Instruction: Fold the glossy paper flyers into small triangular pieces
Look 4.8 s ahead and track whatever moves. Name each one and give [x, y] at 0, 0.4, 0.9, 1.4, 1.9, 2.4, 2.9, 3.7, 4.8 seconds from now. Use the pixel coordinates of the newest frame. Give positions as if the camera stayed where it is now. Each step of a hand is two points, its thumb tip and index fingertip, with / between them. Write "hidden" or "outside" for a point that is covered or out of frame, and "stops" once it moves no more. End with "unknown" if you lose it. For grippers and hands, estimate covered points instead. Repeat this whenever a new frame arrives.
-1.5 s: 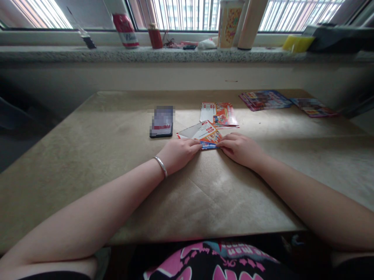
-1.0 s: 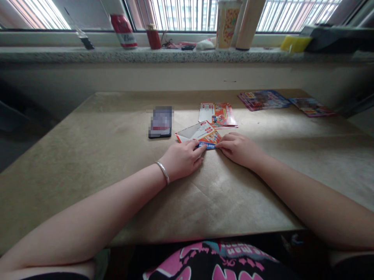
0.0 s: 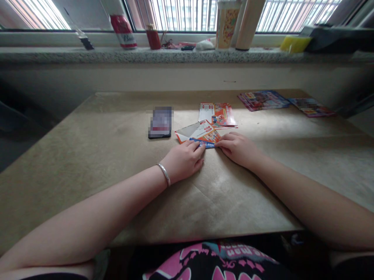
right hand: [220, 147]/[215, 148] [220, 147]/[214, 149] [222, 146]/[216, 148] [222, 146]/[216, 147] [225, 146]/[220, 147] [224, 147]/[217, 148] [229, 147]/[222, 149] [224, 149]/[216, 149] [221, 149]/[216, 151]

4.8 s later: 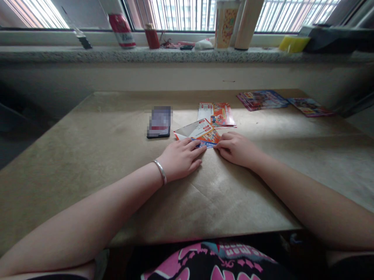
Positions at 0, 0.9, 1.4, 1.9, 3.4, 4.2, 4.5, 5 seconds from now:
left hand: [202, 161]/[205, 149] [183, 154]/[186, 155] [184, 151]/[178, 155] [199, 149]/[195, 147] [206, 150]/[200, 150] [196, 139]/[192, 141] [199, 141]/[195, 143] [204, 149]/[202, 149]
right hand: [219, 149]/[215, 151] [219, 149]/[215, 151] [219, 149]/[215, 151] [214, 148]/[213, 148] [216, 150]/[215, 151] [230, 143]/[229, 143] [224, 144]/[224, 144] [213, 151]/[213, 152]

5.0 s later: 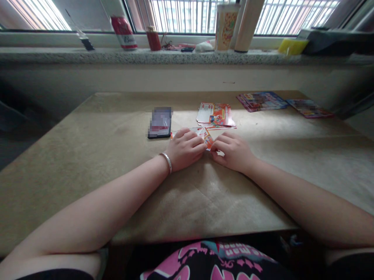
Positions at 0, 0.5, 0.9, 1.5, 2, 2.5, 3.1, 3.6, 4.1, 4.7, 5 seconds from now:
partly folded orange, white and blue flyer: [207, 138] [207, 137] [206, 138] [206, 138] [206, 137] [206, 140] [207, 142] [207, 143] stops
left hand: [204, 149]/[202, 149] [202, 149]/[201, 151] [199, 147]/[198, 148] [189, 143]/[188, 145] [182, 140]/[182, 142] [192, 144]/[193, 142] [197, 155]/[200, 144] [198, 155]/[201, 141] [195, 147]/[199, 147] [191, 143]/[194, 143] [194, 146]/[200, 140]
right hand: [213, 151]/[213, 152] [210, 153]/[211, 153] [213, 150]/[213, 152] [221, 148]/[222, 150] [226, 147]/[228, 149] [226, 153]/[225, 155] [225, 145]/[220, 146] [223, 147]/[215, 146] [223, 148]/[216, 149] [220, 152]/[216, 149] [220, 150]/[215, 145]

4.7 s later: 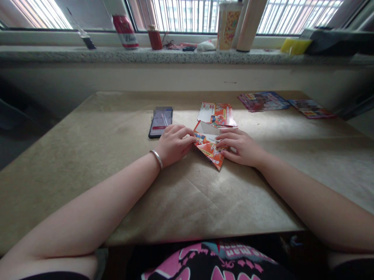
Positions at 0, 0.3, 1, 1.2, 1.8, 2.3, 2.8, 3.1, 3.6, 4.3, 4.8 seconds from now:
partly folded orange, white and blue flyer: [209, 145] [211, 145] [211, 144] [208, 144] [209, 143] [210, 137] [211, 142] [212, 143] [212, 142] [213, 139] [215, 139]
left hand: [192, 143]/[196, 142] [196, 146]/[202, 140] [199, 153]/[203, 146] [199, 150]/[202, 139] [202, 168]/[207, 152] [195, 151]/[203, 147] [198, 157]/[203, 151] [198, 150]/[205, 148] [197, 148]/[197, 149] [193, 145]/[195, 146] [197, 152]/[204, 148]
right hand: [222, 153]/[217, 149] [221, 150]/[216, 145] [224, 144]/[222, 146] [220, 153]/[219, 152] [216, 158]/[215, 153] [223, 150]/[220, 145] [221, 154]/[218, 149] [219, 157]/[216, 149] [223, 161]/[211, 144] [221, 160]/[217, 151] [223, 147]/[222, 149]

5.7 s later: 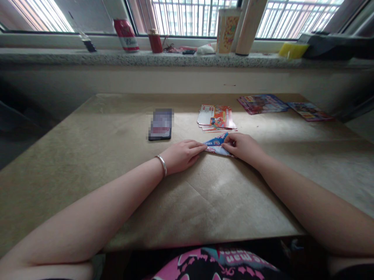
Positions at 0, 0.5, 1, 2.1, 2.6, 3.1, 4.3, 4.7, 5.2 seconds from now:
left hand: [199, 156]/[209, 148] [203, 161]/[209, 149] [206, 165]/[215, 152] [203, 161]/[208, 152] [201, 160]/[207, 152] [200, 158]/[206, 152] [196, 153]/[203, 149] [198, 156]/[206, 154] [199, 156]/[207, 153]
right hand: [224, 145]/[226, 147] [225, 145]/[228, 147] [217, 150]/[223, 149] [221, 148]/[224, 150] stops

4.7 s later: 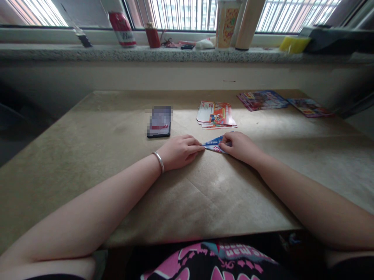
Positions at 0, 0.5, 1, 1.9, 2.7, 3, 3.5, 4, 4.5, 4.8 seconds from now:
left hand: [197, 153]/[205, 151] [198, 153]/[206, 150] [195, 150]/[200, 150] [199, 157]/[205, 157] [205, 157]/[209, 158] [210, 163]/[216, 151] [209, 163]/[216, 153] [209, 164]/[217, 152] [208, 166]/[216, 152] [205, 166]/[212, 156]
right hand: [220, 145]/[224, 147] [221, 145]/[224, 147] [221, 145]/[225, 147] [221, 140]/[219, 140] [226, 136]/[225, 134] [227, 137]/[225, 137] [227, 137]/[225, 137] [220, 152]/[218, 154] [223, 152]/[216, 154] [222, 153]/[215, 154]

